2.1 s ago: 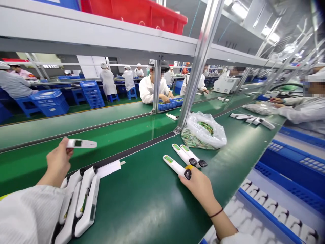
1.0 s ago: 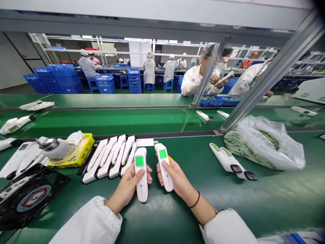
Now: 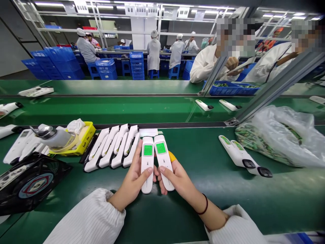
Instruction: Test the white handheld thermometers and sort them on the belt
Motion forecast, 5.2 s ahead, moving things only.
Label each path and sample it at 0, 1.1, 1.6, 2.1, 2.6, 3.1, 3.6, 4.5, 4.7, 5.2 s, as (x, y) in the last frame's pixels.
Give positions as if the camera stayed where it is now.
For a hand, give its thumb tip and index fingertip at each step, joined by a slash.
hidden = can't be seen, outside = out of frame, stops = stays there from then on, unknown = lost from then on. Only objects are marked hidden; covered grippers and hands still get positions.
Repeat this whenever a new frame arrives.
white handheld thermometer: (147, 165) (148, 166) (137, 165) (139, 167) (142, 169) (143, 167) (146, 164) (111, 158) (114, 165) (142, 183)
white handheld thermometer: (164, 162) (164, 162) (152, 162) (153, 164) (157, 164) (158, 163) (160, 162) (139, 132) (139, 135) (139, 135)
left hand: (153, 166)/(139, 142) (151, 167)/(139, 142) (153, 166)/(128, 139) (153, 166)/(131, 141) (154, 169)/(134, 143) (154, 167)/(135, 142) (147, 162)/(135, 141) (128, 152)/(114, 133) (130, 157)/(121, 134) (148, 165)/(149, 145)
right hand: (159, 166)/(156, 158) (161, 168)/(157, 166) (151, 175)/(152, 180) (147, 179)/(147, 184) (143, 187)/(143, 184) (144, 186)/(142, 179) (147, 182)/(145, 178) (144, 136)/(143, 138) (149, 134)/(140, 123) (156, 151)/(142, 147)

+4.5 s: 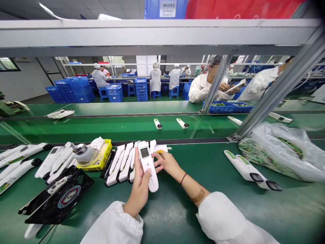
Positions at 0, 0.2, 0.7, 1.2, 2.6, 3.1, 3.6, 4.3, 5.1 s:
white handheld thermometer: (148, 165) (152, 169) (170, 184) (166, 154) (159, 165) hidden hidden hidden hidden
white handheld thermometer: (157, 123) (157, 123) (157, 123) (157, 123) (164, 139) (168, 176) (165, 176) (172, 172) (172, 173)
white handheld thermometer: (182, 123) (182, 123) (182, 123) (182, 123) (197, 135) (202, 167) (198, 167) (187, 168) (188, 166)
left hand: (149, 165)/(136, 149) (152, 169)/(142, 150) (167, 176)/(164, 160) (146, 130)/(144, 128) (153, 137)/(156, 131) (167, 168)/(167, 173) (165, 168)/(156, 157) (173, 178)/(155, 155) (170, 177)/(156, 157)
right hand: (157, 151)/(155, 153) (163, 149)/(156, 140) (170, 165)/(158, 161) (170, 164)/(169, 168) (188, 134)/(189, 136) (186, 161)/(183, 166) (184, 163)/(185, 168) (181, 177)/(175, 177) (180, 176)/(176, 179)

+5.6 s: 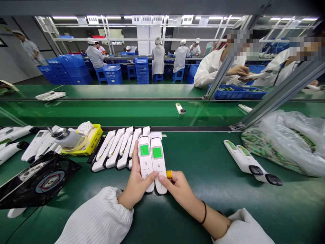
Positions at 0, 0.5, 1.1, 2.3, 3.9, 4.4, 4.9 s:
white handheld thermometer: (146, 163) (146, 164) (149, 166) (143, 158) (158, 160) (155, 157) (155, 157)
white handheld thermometer: (158, 163) (158, 164) (162, 166) (161, 143) (155, 137) stops
white handheld thermometer: (180, 108) (180, 108) (180, 108) (180, 108) (180, 108) (169, 103) (157, 97)
white handheld thermometer: (245, 108) (245, 108) (245, 108) (245, 108) (245, 108) (200, 103) (205, 118)
left hand: (159, 169)/(135, 142) (157, 168)/(137, 144) (160, 170)/(141, 145) (142, 156)/(129, 140) (139, 112)/(135, 110) unknown
right hand: (157, 176)/(156, 185) (154, 180)/(152, 185) (147, 187)/(151, 188) (159, 146)/(161, 151) (161, 154)/(168, 160) (199, 113)/(203, 111) (201, 107)/(199, 113)

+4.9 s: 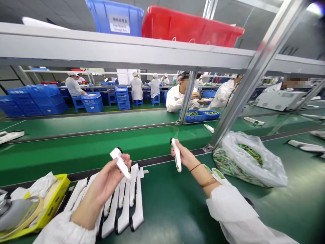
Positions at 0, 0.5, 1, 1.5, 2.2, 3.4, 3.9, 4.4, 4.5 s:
white handheld thermometer: (121, 163) outside outside outside outside outside outside outside outside
white handheld thermometer: (177, 155) (178, 241) (179, 239) (168, 237) (168, 231) (173, 229) hidden hidden hidden
left hand: (117, 159)/(122, 154) (139, 216)/(146, 214) (146, 222)/(137, 196) (144, 224)/(134, 194) (142, 222)/(136, 195) (145, 239)/(131, 196) (141, 234)/(126, 194) (136, 242)/(119, 197) outside/(112, 199)
right hand: (174, 139)/(173, 144) (170, 193)/(166, 193) (168, 195)/(168, 201) (165, 204)/(166, 207) (166, 199)/(166, 204) (164, 211)/(168, 218) outside/(141, 236) outside/(136, 237) outside/(135, 235)

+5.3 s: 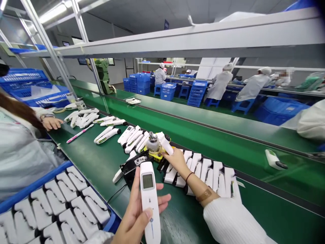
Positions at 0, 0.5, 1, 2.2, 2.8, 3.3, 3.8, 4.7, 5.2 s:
white handheld thermometer: (150, 202) (129, 189) (111, 158) (119, 165) (119, 165) (119, 165) (119, 165) hidden hidden
white handheld thermometer: (166, 144) (172, 145) (173, 143) (213, 148) (312, 185) outside outside outside hidden
white handheld thermometer: (275, 160) (275, 160) (275, 160) (275, 160) (275, 160) (275, 160) (275, 160) (275, 160) (237, 149)
left hand: (147, 202)/(134, 170) (124, 183)/(116, 158) (112, 158)/(114, 149) (184, 152)/(186, 147) (265, 180)/(257, 174) outside outside outside unknown
right hand: (163, 153)/(165, 152) (169, 153)/(169, 153) (171, 154)/(171, 154) (200, 146)/(201, 151) (279, 181)/(273, 188) outside outside outside unknown

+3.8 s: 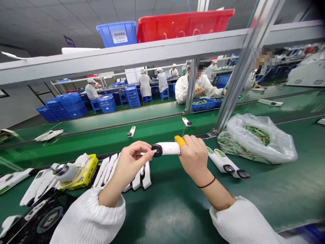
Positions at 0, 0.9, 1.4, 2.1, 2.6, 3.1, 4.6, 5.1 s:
white handheld thermometer: (170, 148) (199, 170) (272, 184) (278, 187) stops
white handheld thermometer: (132, 131) (132, 131) (129, 131) (125, 131) (139, 163) (145, 181) (147, 177) (145, 177)
white handheld thermometer: (186, 122) (186, 122) (186, 122) (166, 122) (171, 140) (167, 169) (155, 171) (154, 171)
left hand: (154, 152)/(152, 156) (185, 158)/(179, 158) unknown
right hand: (182, 140)/(182, 153) (206, 166)/(199, 164) (271, 188)/(279, 194) (164, 129)/(168, 128) (170, 130)/(171, 135) (168, 163)/(169, 167) (161, 180)/(160, 184) (160, 180)/(157, 177)

